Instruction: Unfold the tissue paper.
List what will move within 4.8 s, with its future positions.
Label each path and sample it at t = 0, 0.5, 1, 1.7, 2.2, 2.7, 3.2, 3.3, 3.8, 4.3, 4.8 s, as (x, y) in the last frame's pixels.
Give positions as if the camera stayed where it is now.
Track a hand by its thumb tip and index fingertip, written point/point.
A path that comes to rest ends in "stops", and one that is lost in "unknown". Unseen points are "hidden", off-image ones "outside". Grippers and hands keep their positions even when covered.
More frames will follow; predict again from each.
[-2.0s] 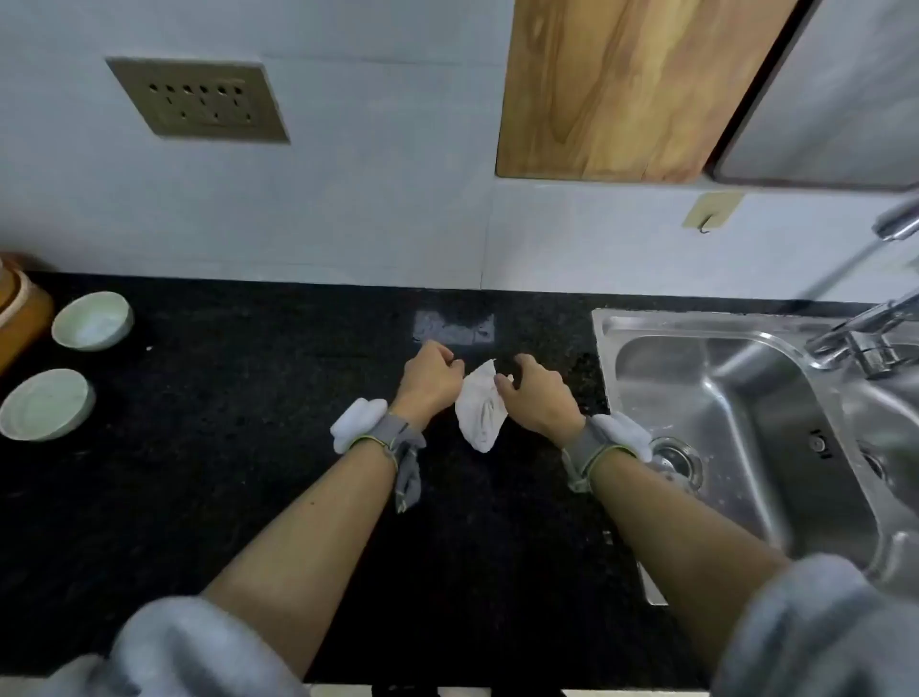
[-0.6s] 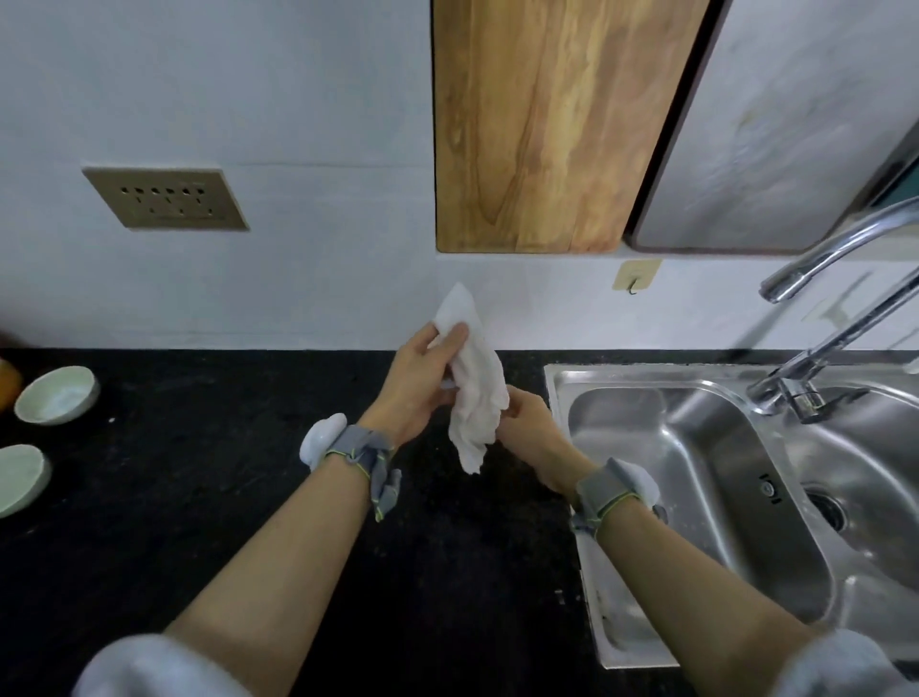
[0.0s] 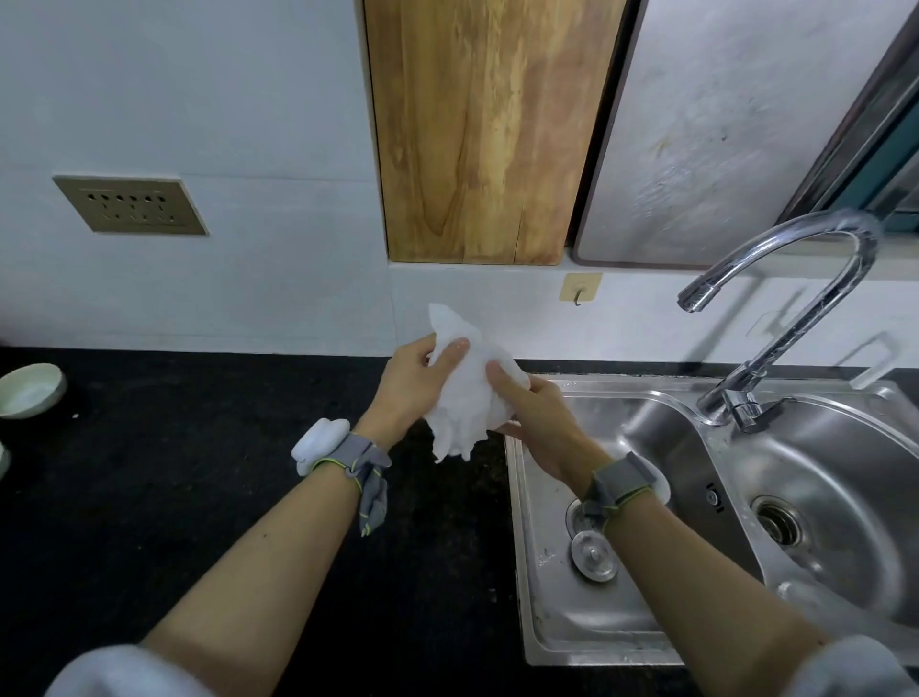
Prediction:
white tissue paper: (468, 388) (468, 408) (453, 408) (508, 432) (614, 403) (677, 414) (660, 422) (649, 415) (650, 400) (644, 410) (651, 385)
left hand: (464, 338)/(466, 359) (439, 341)/(416, 340) (425, 339)/(412, 317) (462, 388)/(454, 387) (570, 387)/(562, 369) (611, 407)/(624, 403) (626, 371)/(621, 391) (639, 358)/(628, 381) (618, 359)/(576, 311) (588, 359)/(582, 324) (593, 362)/(587, 355)
right hand: (490, 365)/(480, 383) (501, 383)/(489, 371) (490, 396)/(499, 368) (533, 404)/(541, 421) (653, 416)/(637, 412) (696, 383)/(708, 406) (663, 412)/(644, 391) (666, 427)/(629, 376) (657, 352)/(637, 360) (668, 390)/(658, 387) (692, 356)/(682, 360)

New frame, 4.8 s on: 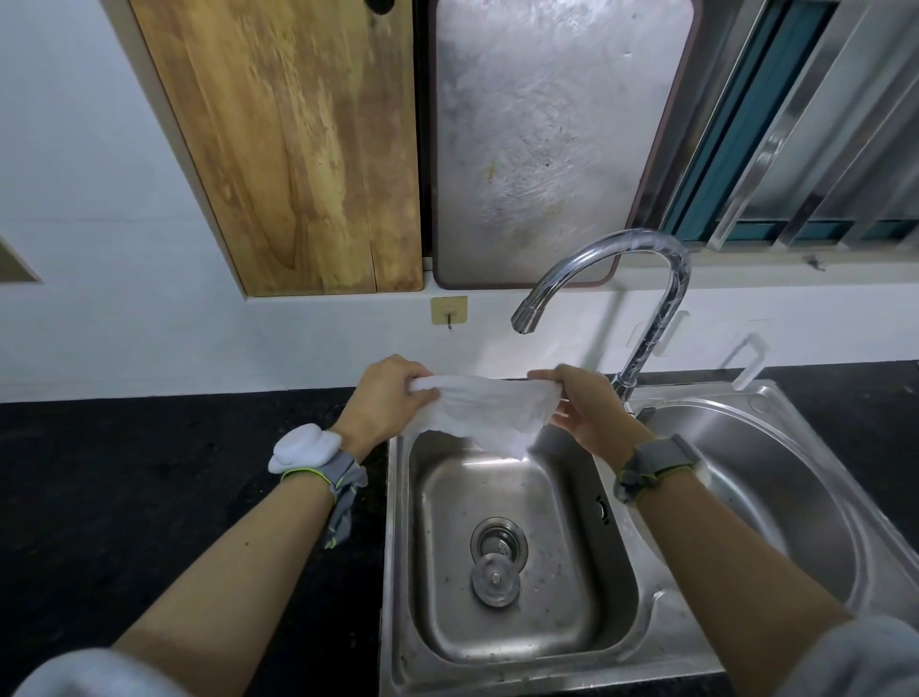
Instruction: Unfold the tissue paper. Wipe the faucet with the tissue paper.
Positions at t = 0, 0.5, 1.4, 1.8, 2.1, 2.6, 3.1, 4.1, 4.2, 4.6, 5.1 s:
white tissue paper: (485, 410) (463, 408) (459, 412) (457, 368) (496, 370) (553, 351) (522, 330) (527, 317) (527, 315) (519, 326) (511, 313)
left hand: (434, 390)/(433, 382) (442, 366)/(434, 378) (449, 342)/(479, 372) (439, 351)/(453, 346) (471, 354)/(472, 361) (473, 335)/(487, 334) (479, 301)/(491, 303) (485, 285)/(499, 293) (488, 280)/(501, 288) (489, 285)/(502, 290) (484, 290)/(497, 292)
right hand: (533, 376)/(527, 380) (503, 397)/(503, 401) (457, 372)/(451, 373) (494, 363)/(514, 369) (492, 363)/(480, 356) (561, 347)/(563, 339) (545, 291)/(505, 293) unknown

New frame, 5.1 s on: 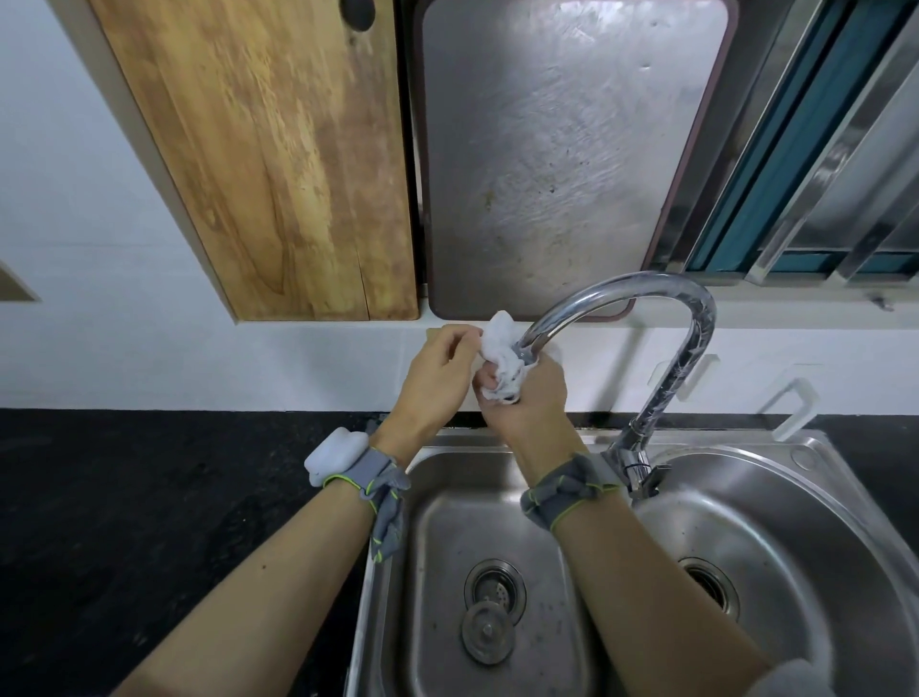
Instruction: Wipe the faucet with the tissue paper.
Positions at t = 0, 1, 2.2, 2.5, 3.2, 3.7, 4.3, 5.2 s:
white tissue paper: (503, 356) (529, 375) (528, 371) (534, 362) (526, 349) (530, 359) stops
left hand: (470, 332)/(486, 334) (483, 355)/(497, 359) (482, 392)/(511, 364) (486, 390)/(514, 368) (481, 379)/(496, 390) (499, 352)/(509, 366) (522, 378)/(495, 370) (521, 379)/(499, 373)
right hand: (515, 345)/(499, 348) (547, 356)/(521, 351) (514, 364)/(523, 350) (504, 359)/(518, 340) (495, 339)/(524, 336) (525, 343)/(509, 351) (556, 317)/(512, 334) (573, 314)/(528, 336)

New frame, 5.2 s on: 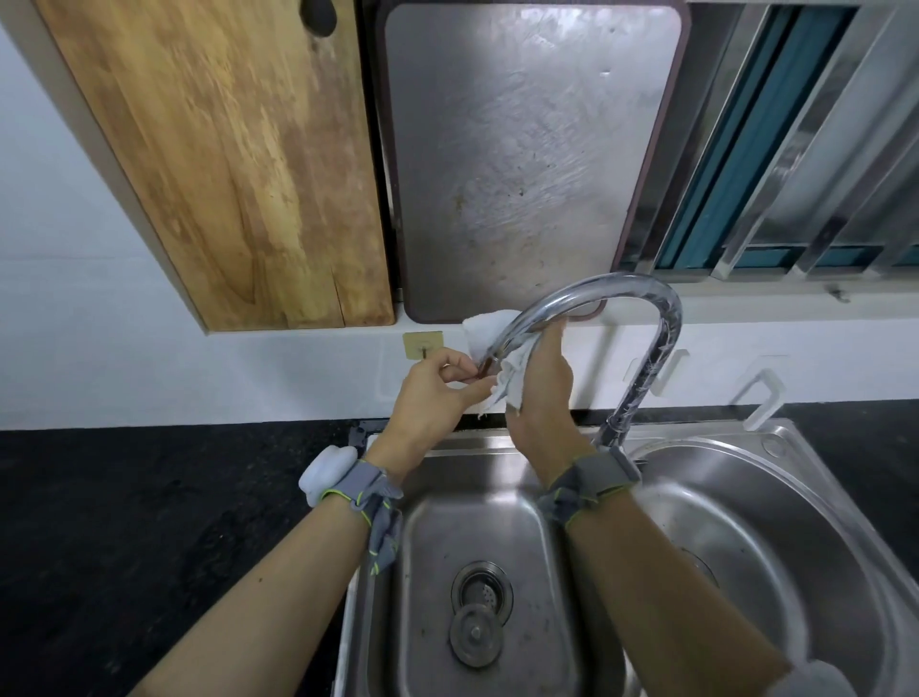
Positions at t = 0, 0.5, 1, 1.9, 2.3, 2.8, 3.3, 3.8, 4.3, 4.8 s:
white tissue paper: (507, 358) (517, 356) (534, 334) (519, 348) (507, 341) (524, 320) (556, 289) (521, 325) (568, 286) (614, 278)
left hand: (496, 380)/(474, 375) (487, 377)/(461, 364) (504, 381)/(474, 366) (486, 387)/(476, 361) (477, 400)/(475, 369) (496, 398)/(491, 374) (512, 379)/(497, 354) (496, 380)/(508, 354) (513, 369)/(503, 370) (509, 371)/(503, 369)
right hand: (545, 314)/(502, 337) (522, 308)/(495, 315) (542, 286)/(523, 300) (498, 381)/(499, 369) (471, 346)/(495, 330) (501, 316)/(508, 307) (558, 272)/(551, 265) (479, 328)/(501, 312) (547, 273)/(553, 269) (616, 269)/(610, 269)

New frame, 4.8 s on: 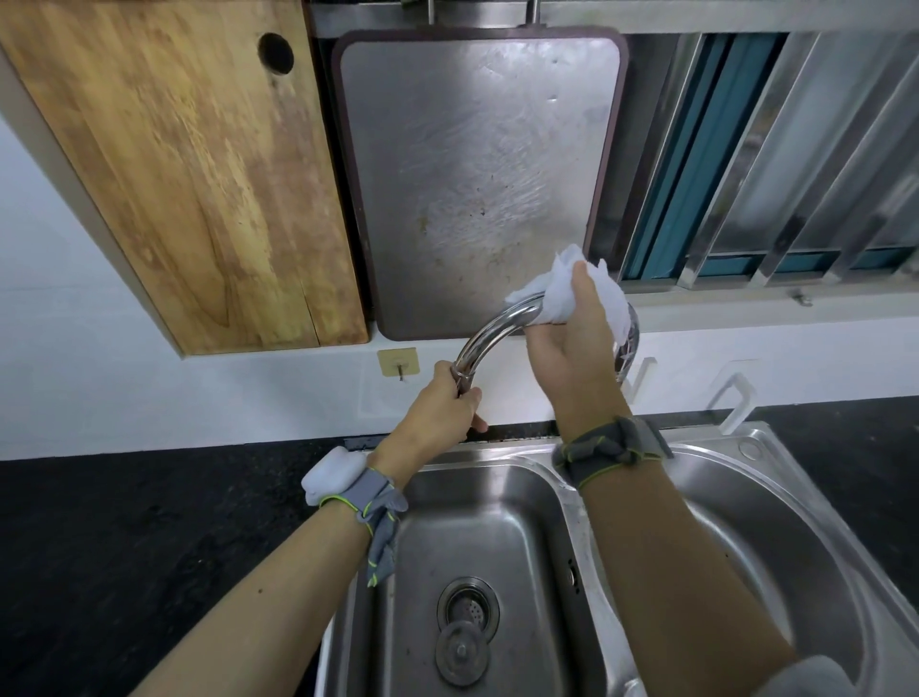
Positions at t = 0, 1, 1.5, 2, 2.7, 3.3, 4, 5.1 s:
white tissue paper: (570, 292) (501, 349) (573, 286) (461, 334) (585, 290) (591, 295) (446, 318) (629, 275)
left hand: (475, 385)/(470, 383) (468, 391)/(471, 392) (477, 382)/(473, 376) (467, 383)/(474, 383) (474, 377)/(493, 369) (467, 386)/(499, 381) (465, 391)/(483, 400) (467, 388)/(489, 394)
right hand: (570, 283)/(568, 283) (474, 344)/(483, 336) (524, 293)/(565, 277) (464, 345)/(483, 339) (572, 266)/(582, 296) (582, 272)/(584, 295) (436, 306)/(443, 333) (622, 283)/(597, 305)

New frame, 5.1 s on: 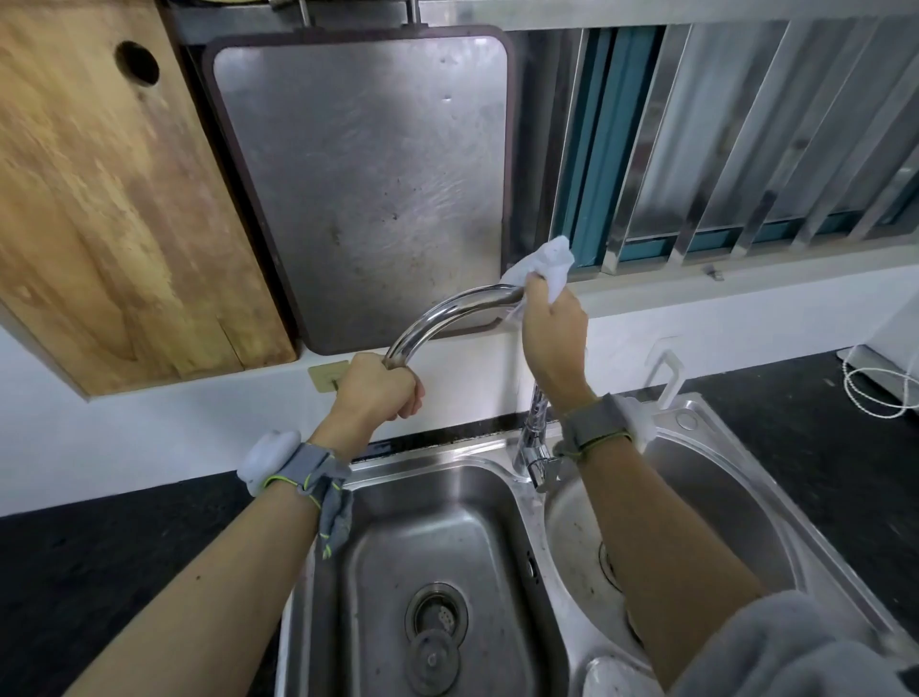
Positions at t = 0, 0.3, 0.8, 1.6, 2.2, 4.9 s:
white tissue paper: (543, 269) (544, 313) (502, 300) (401, 295) (531, 307) (542, 341)
left hand: (396, 398)/(418, 402) (394, 397)/(416, 400) (398, 394)/(419, 400) (399, 398)/(421, 406) (398, 403)/(421, 409) (441, 319)/(423, 351)
right hand: (537, 277)/(517, 301) (542, 297)/(529, 313) (482, 275)/(490, 289) (394, 302)/(434, 315) (523, 288)/(521, 297) (559, 326)/(557, 333)

